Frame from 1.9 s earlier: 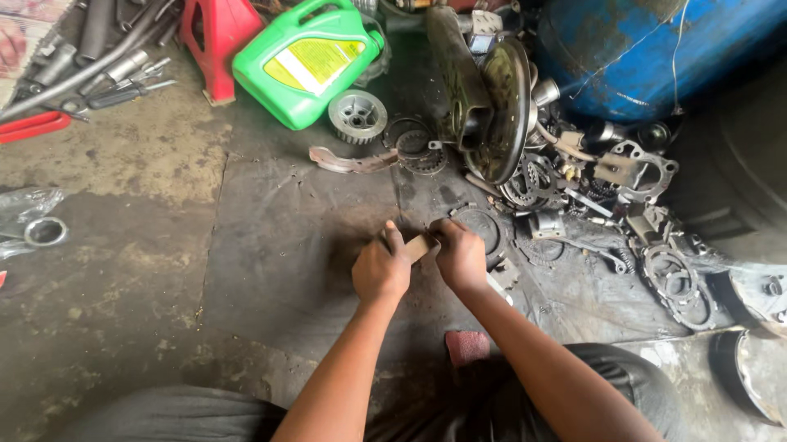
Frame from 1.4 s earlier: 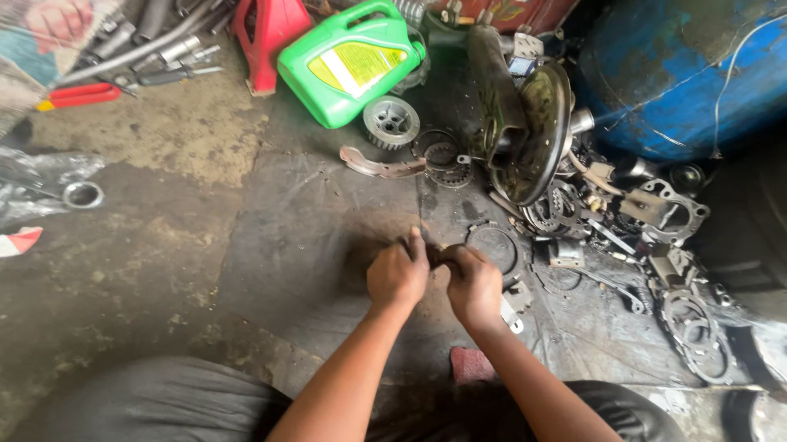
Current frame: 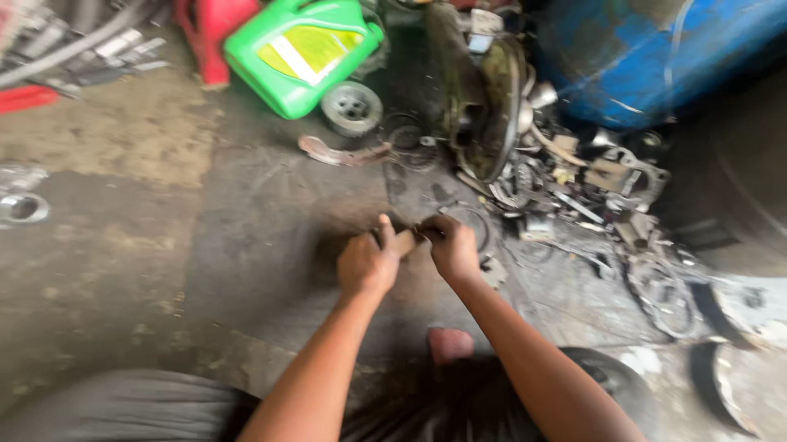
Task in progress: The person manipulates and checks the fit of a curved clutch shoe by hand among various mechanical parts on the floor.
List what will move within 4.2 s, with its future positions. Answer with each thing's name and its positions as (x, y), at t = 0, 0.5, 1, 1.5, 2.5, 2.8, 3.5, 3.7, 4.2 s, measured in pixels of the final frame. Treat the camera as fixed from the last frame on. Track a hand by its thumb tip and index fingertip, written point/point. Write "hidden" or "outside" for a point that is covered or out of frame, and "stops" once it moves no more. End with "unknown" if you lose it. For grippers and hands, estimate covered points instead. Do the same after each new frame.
small folded reddish-brown sandpaper: (424, 232) (430, 236) (420, 236) (419, 236) (406, 245) (410, 240) (420, 235) stops
right hand: (426, 229)/(422, 223) (434, 234)/(426, 225) (430, 236)/(419, 226) (424, 243)/(414, 232) (422, 255)/(404, 251) (422, 246)/(414, 240) (429, 235)/(418, 227) stops

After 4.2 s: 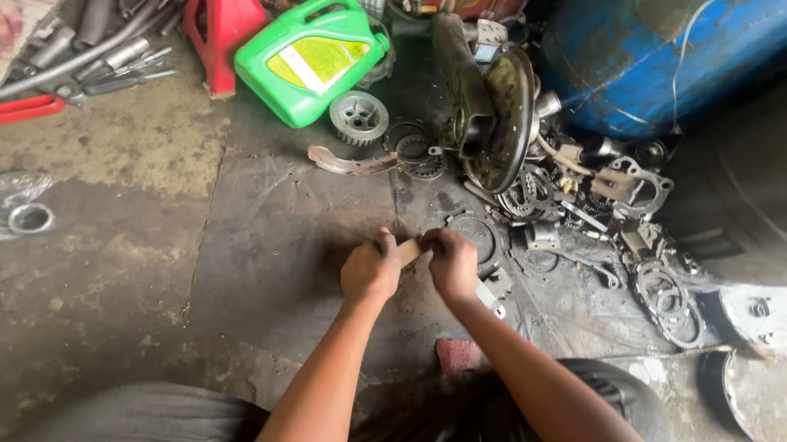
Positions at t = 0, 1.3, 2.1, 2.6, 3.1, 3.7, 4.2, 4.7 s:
curved clutch shoe with tan lining: (398, 254) (400, 269) (378, 265) (395, 246) (389, 243) (388, 246) (407, 239) (398, 246)
small folded reddish-brown sandpaper: (427, 243) (430, 251) (413, 256) (499, 200) (501, 199) (496, 193) (479, 198) (463, 211)
left hand: (384, 228)/(385, 258) (383, 247)/(378, 265) (395, 229)/(384, 250) (404, 227)/(386, 241) (409, 255)/(384, 253) (406, 260)/(387, 255) (396, 223)/(387, 257) (387, 231)/(380, 252)
right hand: (435, 244)/(424, 237) (436, 248)/(426, 243) (443, 240)/(440, 227) (502, 204)/(501, 197) (508, 200)/(508, 196) (501, 199)/(500, 192) (483, 203)/(483, 198) (468, 214)/(467, 209)

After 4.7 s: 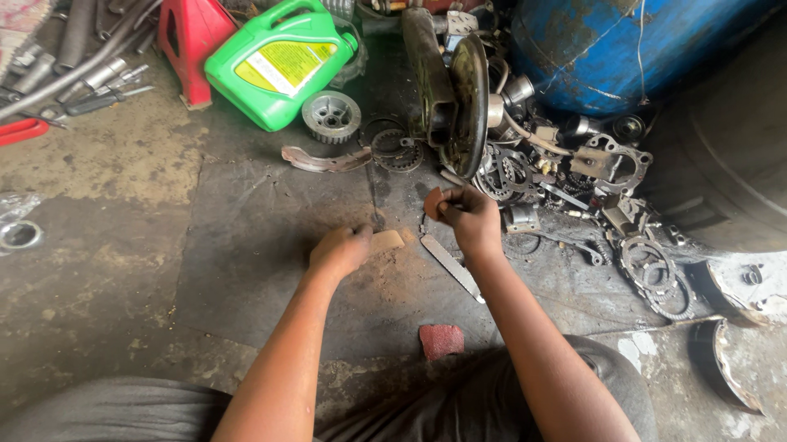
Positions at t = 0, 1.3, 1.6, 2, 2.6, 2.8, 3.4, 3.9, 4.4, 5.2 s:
small folded reddish-brown sandpaper: (435, 204) (381, 238) (388, 245) (398, 238) (397, 226) (459, 189) (414, 211) (386, 232) (378, 241) (375, 234)
left hand: (364, 227)/(360, 249) (363, 226)/(356, 244) (361, 231)/(355, 251) (361, 231)/(353, 248) (363, 227)/(358, 255) (358, 228)/(356, 263) (358, 227)/(353, 246) (360, 227)/(357, 240) (349, 218)/(353, 235) (347, 221)/(349, 242)
right hand: (441, 206)/(439, 201) (402, 241)/(383, 235) (396, 253)/(385, 248) (407, 240)/(393, 236) (419, 234)/(399, 223) (459, 190)/(459, 186) (413, 211)/(410, 206) (397, 243)/(382, 237) (398, 246)/(386, 242) (384, 243)/(372, 237)

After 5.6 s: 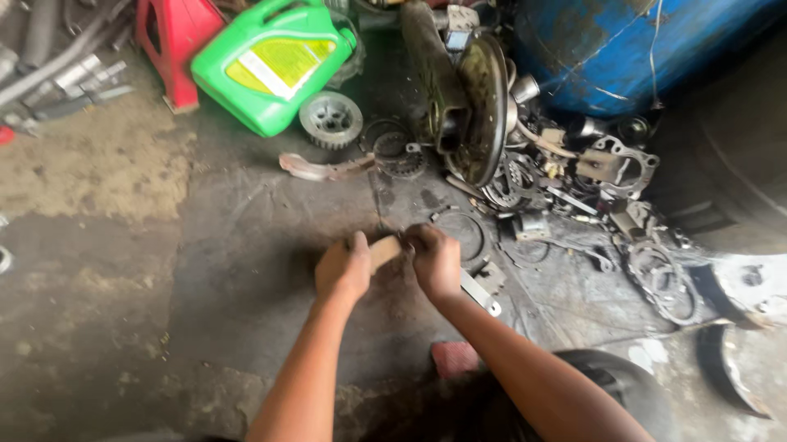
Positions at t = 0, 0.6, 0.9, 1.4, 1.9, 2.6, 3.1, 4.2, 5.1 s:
small folded reddish-brown sandpaper: (408, 242) (388, 242) (384, 247) (405, 236) (408, 238) (409, 243) (401, 239) (410, 237) (393, 246)
right hand: (411, 241)/(403, 234) (410, 240)/(393, 234) (404, 249)/(389, 242) (412, 239)/(401, 232) (410, 238)/(402, 229) (412, 241)/(397, 230) (411, 244)/(392, 237) (415, 242)/(398, 232) (411, 244)/(399, 238)

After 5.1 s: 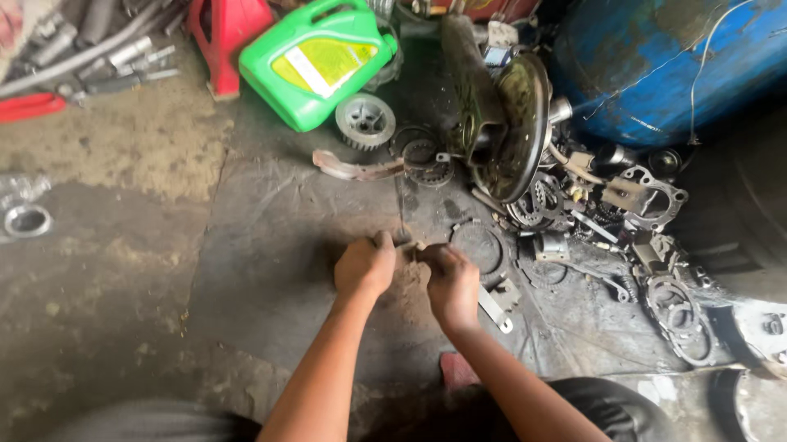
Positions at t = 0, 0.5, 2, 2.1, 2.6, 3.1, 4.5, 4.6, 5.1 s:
left hand: (383, 230)/(380, 256) (387, 231)/(382, 254) (375, 222)/(377, 245) (380, 199)/(377, 212) (337, 146)/(333, 151) (326, 208)/(321, 216) (368, 135)/(371, 145) (383, 159)/(388, 183) (394, 216)/(389, 237)
right hand: (438, 254)/(427, 247) (438, 259)/(423, 251) (426, 251)/(414, 242) (422, 247)/(411, 239) (427, 243)/(419, 236) (430, 257)/(426, 248) (421, 247)/(411, 240) stops

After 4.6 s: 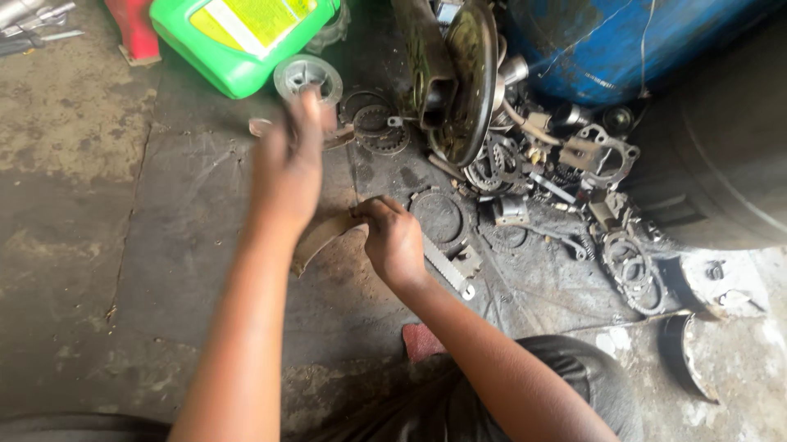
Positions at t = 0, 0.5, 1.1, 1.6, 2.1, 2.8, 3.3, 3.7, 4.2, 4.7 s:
curved clutch shoe with tan lining: (331, 226) (348, 215) (343, 223) (353, 227) (355, 232) (349, 228) (351, 226) stops
small folded reddish-brown sandpaper: (359, 211) (357, 210) (354, 220) (385, 218) (385, 221) (372, 217) (380, 213) (400, 194) (412, 169) (376, 210)
left hand: (310, 112)/(323, 143) (337, 182)/(335, 207) (337, 202)/(332, 225) (340, 223)/(334, 221) (337, 222)/(332, 229) (333, 215)/(326, 232) (335, 211)/(328, 227) (335, 217)/(330, 225) (342, 205)/(335, 228) (339, 206)/(333, 230)
right hand: (368, 216)/(357, 210) (371, 217)/(354, 208) (373, 221)/(361, 214) (387, 217)/(381, 209) (387, 217)/(376, 210) (386, 226)/(371, 219) (384, 222)/(371, 216) (403, 198)/(396, 193) (418, 177)/(417, 173) (388, 219)/(371, 208)

